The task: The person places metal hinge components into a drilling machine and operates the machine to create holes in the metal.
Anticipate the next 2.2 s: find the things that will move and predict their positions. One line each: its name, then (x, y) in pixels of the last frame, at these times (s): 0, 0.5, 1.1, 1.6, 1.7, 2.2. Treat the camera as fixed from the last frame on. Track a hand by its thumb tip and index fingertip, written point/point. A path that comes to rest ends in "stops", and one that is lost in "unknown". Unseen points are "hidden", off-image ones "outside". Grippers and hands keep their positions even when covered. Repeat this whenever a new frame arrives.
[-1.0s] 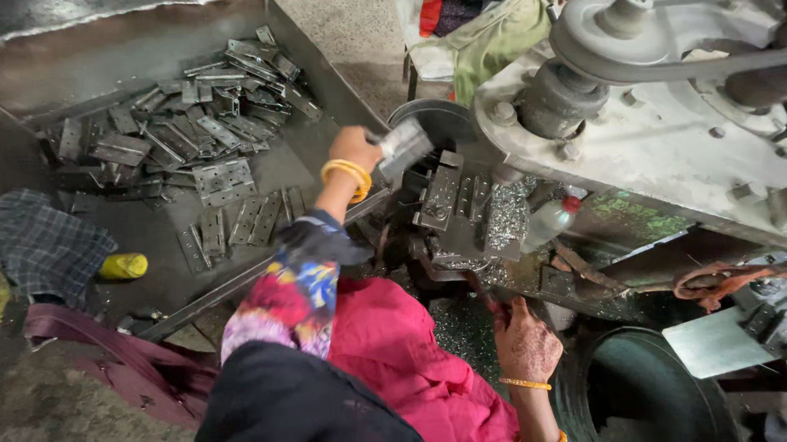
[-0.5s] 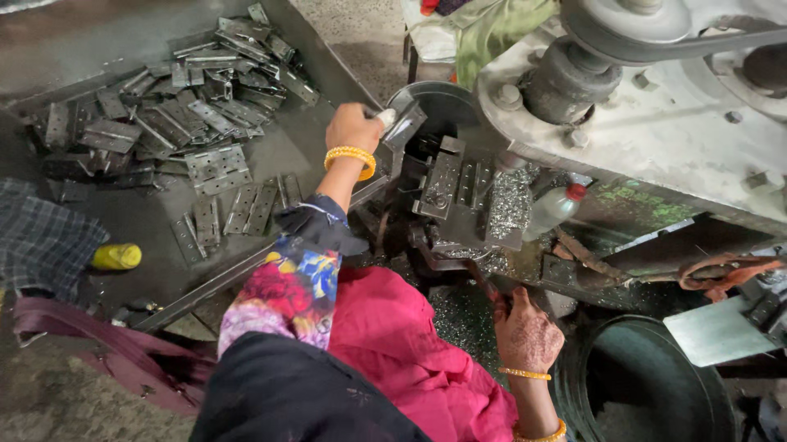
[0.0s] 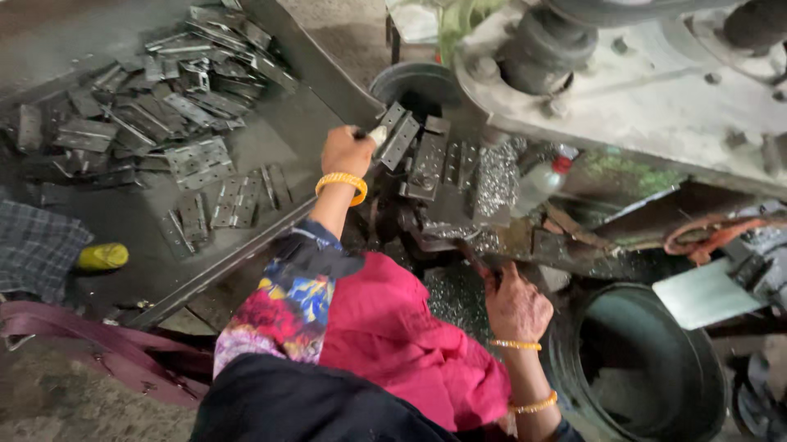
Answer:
steel hinge with holes: (395, 136) (461, 171) (464, 148) (464, 143) stops
bent metal lever handle: (477, 264) (484, 267) (478, 275) (474, 272) (469, 286) (469, 288)
left hand: (379, 138)/(368, 143) (452, 221)/(441, 198) (465, 207)/(448, 182) (455, 205)/(448, 182) (456, 203)/(449, 180) (457, 193)/(451, 169)
right hand: (488, 275)/(506, 272) (487, 282)/(504, 275) (471, 295)/(490, 289) (476, 292)/(495, 286) (469, 304)/(486, 302) (465, 303)/(481, 305)

